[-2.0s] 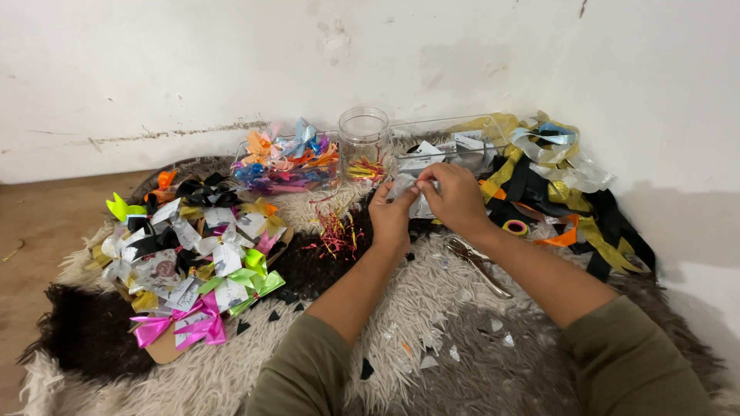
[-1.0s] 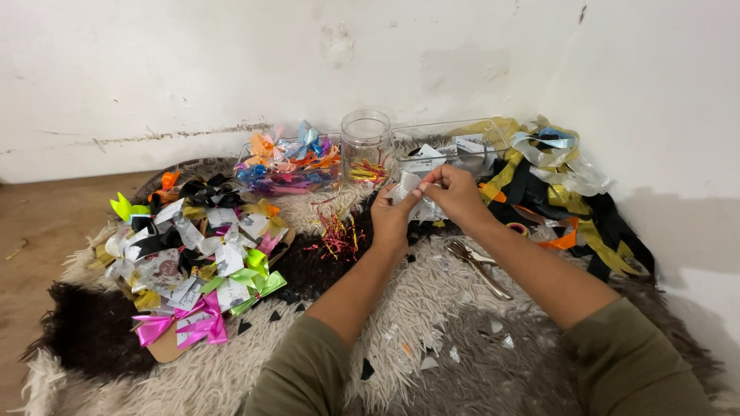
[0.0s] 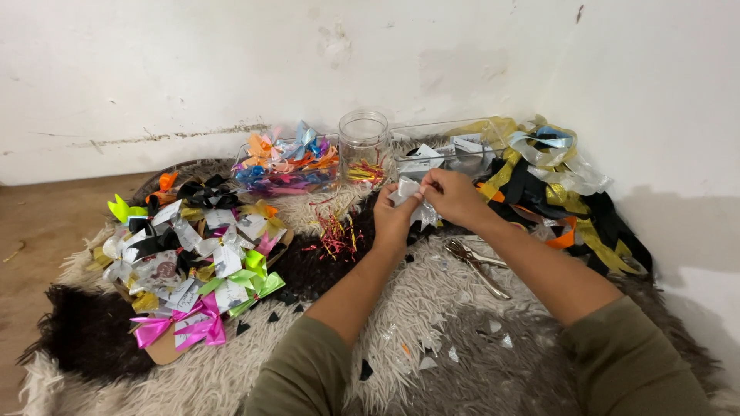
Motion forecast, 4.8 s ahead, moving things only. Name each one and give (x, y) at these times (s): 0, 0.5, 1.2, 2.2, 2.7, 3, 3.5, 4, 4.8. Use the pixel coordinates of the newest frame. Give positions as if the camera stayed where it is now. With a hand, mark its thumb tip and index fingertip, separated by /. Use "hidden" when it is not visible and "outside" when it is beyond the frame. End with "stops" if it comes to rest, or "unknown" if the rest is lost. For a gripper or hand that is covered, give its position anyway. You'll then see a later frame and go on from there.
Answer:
silver ribbon bow with paper tag: (413, 194) (411, 194) (412, 195) (366, 172) (144, 172) (154, 201) hidden hidden hidden
left hand: (423, 193)/(408, 187) (413, 191)/(396, 180) (412, 189)/(398, 178) (367, 170)/(357, 160) (143, 170)/(120, 163) (151, 207)/(125, 193) (141, 184)/(101, 168) (129, 170)/(111, 157) (136, 182)/(155, 217)
right hand: (424, 191)/(425, 194) (426, 176)/(421, 189) (422, 186)/(420, 192) (387, 302)/(387, 302) stops

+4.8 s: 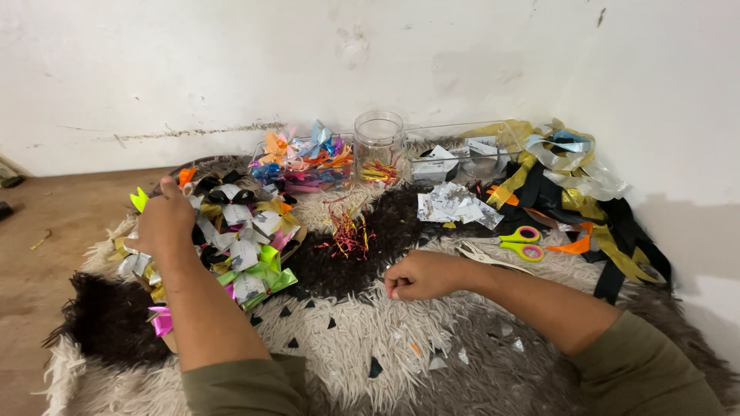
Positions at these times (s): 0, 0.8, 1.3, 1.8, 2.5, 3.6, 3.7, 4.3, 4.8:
silver ribbon strip: (554, 158) (554, 158) (554, 158) (554, 158) (554, 158) (445, 133) (392, 206) (418, 249) (420, 236)
left hand: (160, 178)/(176, 212) (154, 165)/(176, 189) (293, 189)/(291, 190) (284, 186)/(271, 192) (277, 182)/(261, 180) (433, 247)/(416, 210) (422, 246)/(401, 199) (416, 255)/(424, 250) (408, 248)/(416, 242)
right hand: (399, 297)/(396, 301) (398, 296)/(396, 301) (397, 298)/(399, 298) (398, 299)/(399, 298) (399, 299)/(398, 297) (454, 195)/(455, 198) (439, 238)/(436, 241) (435, 262)/(440, 251) (435, 237)/(436, 233)

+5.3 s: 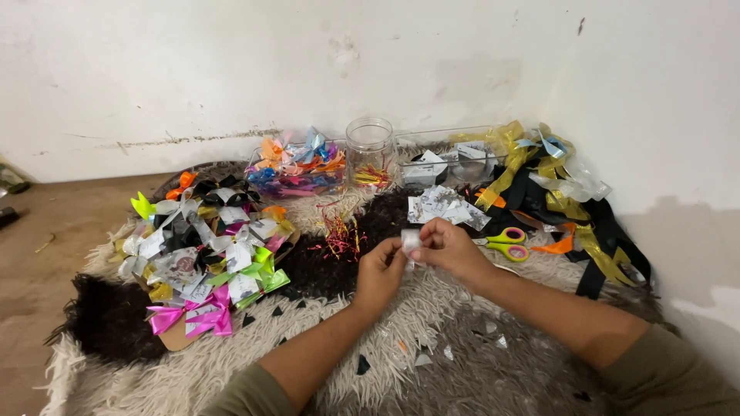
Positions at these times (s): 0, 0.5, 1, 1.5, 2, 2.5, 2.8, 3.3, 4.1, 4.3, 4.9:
silver ribbon strip: (410, 242) (404, 249) (408, 255) (411, 239) (412, 248) (418, 258) stops
left hand: (405, 254)/(413, 250) (395, 245)/(405, 243) (408, 255)/(396, 226) (415, 261)/(414, 252) (409, 251)/(416, 252) (416, 261)/(417, 260) (417, 267)/(418, 264) (417, 265)/(417, 260) (415, 260)/(414, 261) (413, 258)/(411, 260) (426, 265)/(421, 252)
right hand: (411, 257)/(418, 239) (410, 265)/(413, 244) (417, 255)/(412, 246) (419, 252)/(417, 240) (419, 258)/(414, 246) (432, 234)/(414, 222) (426, 276)/(434, 271) (420, 252)/(418, 250) (417, 256)/(417, 248) (418, 256)/(419, 249) (424, 259)/(425, 257)

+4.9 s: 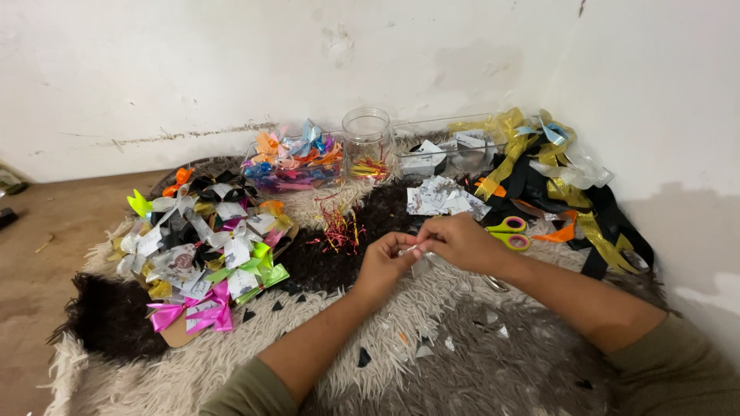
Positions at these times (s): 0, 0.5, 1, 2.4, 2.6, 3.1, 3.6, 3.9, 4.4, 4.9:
silver ribbon strip: (416, 252) (410, 242) (434, 263) (383, 219) (387, 219) (400, 225) (410, 227) (412, 227) (404, 230) (405, 229)
left hand: (425, 255)/(419, 243) (403, 241)/(400, 238) (428, 266)/(431, 259) (374, 221)/(370, 218) (378, 222)/(374, 219) (390, 228)/(384, 224) (398, 232)/(395, 226) (398, 235)/(396, 227) (393, 228)/(390, 225) (395, 228)/(391, 225)
right hand: (422, 250)/(423, 247) (424, 248)/(420, 235) (423, 229)/(417, 230) (396, 242)/(394, 236) (397, 244)/(393, 237) (394, 237)/(400, 236) (401, 235)/(405, 237) (401, 234)/(406, 238) (394, 237)/(397, 235) (403, 240)/(402, 231)

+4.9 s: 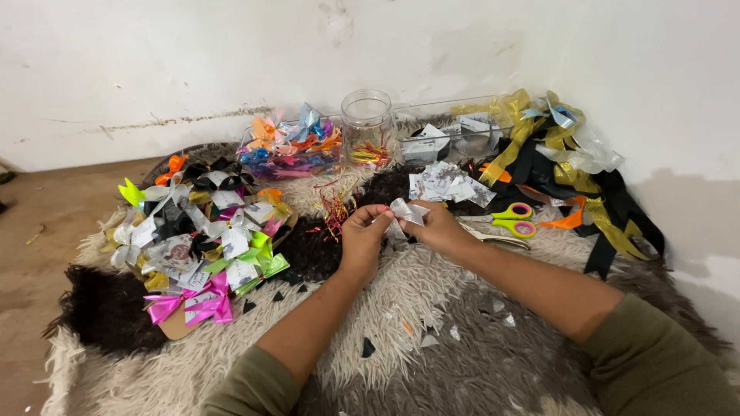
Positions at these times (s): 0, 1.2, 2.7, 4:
silver ribbon strip: (404, 215) (404, 213) (412, 237) (398, 241)
red twist tie: (388, 214) (387, 214) (409, 213) (400, 219)
left hand: (394, 214)/(389, 211) (394, 214)/(386, 205) (405, 236)/(407, 230) (401, 228)/(399, 223)
right hand: (402, 226)/(401, 217) (390, 223)/(397, 235) (408, 221)/(408, 208) (408, 228)/(403, 219)

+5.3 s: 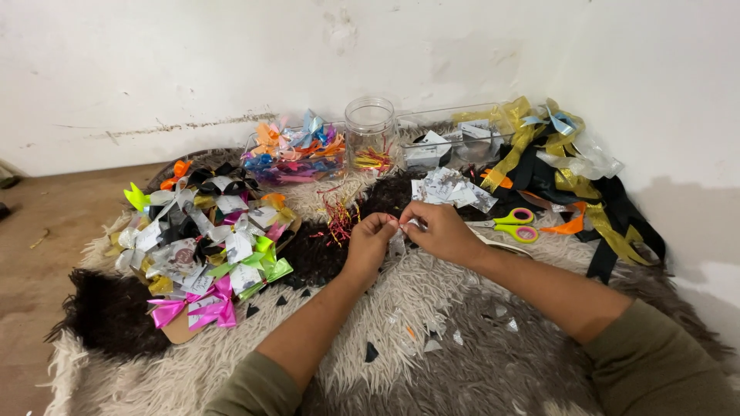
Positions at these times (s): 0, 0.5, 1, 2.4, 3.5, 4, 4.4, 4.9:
silver ribbon strip: (398, 240) (396, 241) (396, 239) (401, 235) (408, 232) (412, 231) (396, 224) (390, 223)
left hand: (394, 224)/(397, 226) (394, 224)/(395, 225) (391, 222)/(395, 223) (402, 231)/(405, 229) (398, 226)/(402, 225) (406, 222)/(410, 217) (404, 230)/(398, 213) (402, 231)/(392, 213)
right hand: (409, 232)/(405, 228) (406, 232)/(400, 230) (405, 228)/(398, 230) (412, 233)/(410, 233) (409, 220)/(405, 220) (408, 216)/(405, 220) (406, 216)/(403, 219) (404, 226)/(403, 226)

